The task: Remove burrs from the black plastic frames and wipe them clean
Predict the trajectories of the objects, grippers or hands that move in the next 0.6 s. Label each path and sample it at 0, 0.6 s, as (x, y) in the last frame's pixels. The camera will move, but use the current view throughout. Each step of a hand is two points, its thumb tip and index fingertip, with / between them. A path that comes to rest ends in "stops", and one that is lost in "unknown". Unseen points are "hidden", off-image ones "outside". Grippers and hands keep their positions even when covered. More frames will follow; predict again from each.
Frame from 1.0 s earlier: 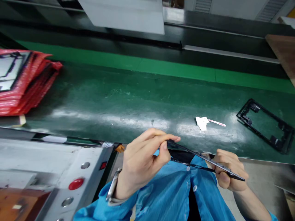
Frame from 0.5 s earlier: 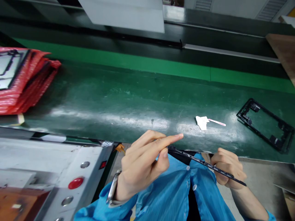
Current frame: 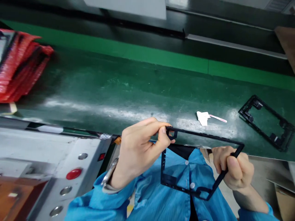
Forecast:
black rectangular plastic frame: (197, 162) (197, 174)

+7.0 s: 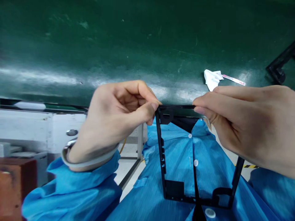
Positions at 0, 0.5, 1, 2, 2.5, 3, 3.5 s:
black rectangular plastic frame: (201, 156) (200, 157) (199, 157) (191, 151) (181, 151) (171, 146) (170, 145)
left hand: (161, 104)/(155, 110) (162, 104)/(153, 111) (156, 105)/(154, 111) (158, 98)/(153, 104) (134, 82)/(132, 89) (142, 96)/(132, 130) unknown

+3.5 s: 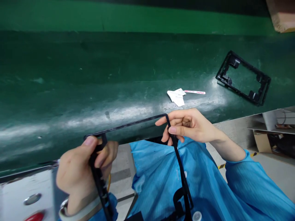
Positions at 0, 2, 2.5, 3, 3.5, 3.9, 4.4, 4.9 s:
black rectangular plastic frame: (141, 175) (132, 154) (134, 156) (132, 153) (145, 153) (146, 142) (138, 112) (136, 112)
right hand: (163, 131)/(154, 126) (160, 113)/(142, 116) (158, 113)/(138, 116) (159, 114)/(143, 117) (161, 113)/(152, 116) (159, 113)/(153, 113) (151, 119)/(148, 116) (150, 122)/(147, 119)

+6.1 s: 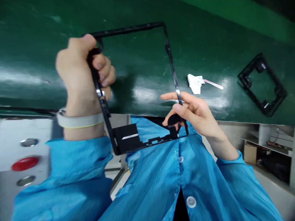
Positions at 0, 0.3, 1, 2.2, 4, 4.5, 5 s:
black rectangular plastic frame: (138, 87) (137, 87) (136, 82) (150, 62) stops
white wiping cloth: (195, 83) (195, 83) (195, 83) (183, 84) hidden hidden hidden
thin pink and white scraper: (213, 84) (213, 84) (213, 84) (210, 95) hidden hidden hidden
right hand: (170, 104)/(161, 98) (168, 106)/(160, 99) (171, 100)/(166, 95) (210, 96)/(208, 97) (112, 42)/(114, 55) (102, 31)/(110, 55) (108, 44)/(121, 62)

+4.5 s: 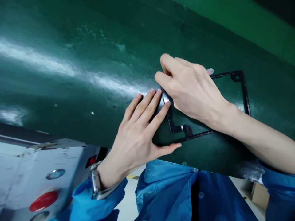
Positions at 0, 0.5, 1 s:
left hand: (179, 144)/(174, 102) (181, 143)/(177, 106) (180, 144)/(158, 87)
right hand: (167, 73)/(160, 87) (167, 82)/(170, 98) (171, 88)/(164, 95)

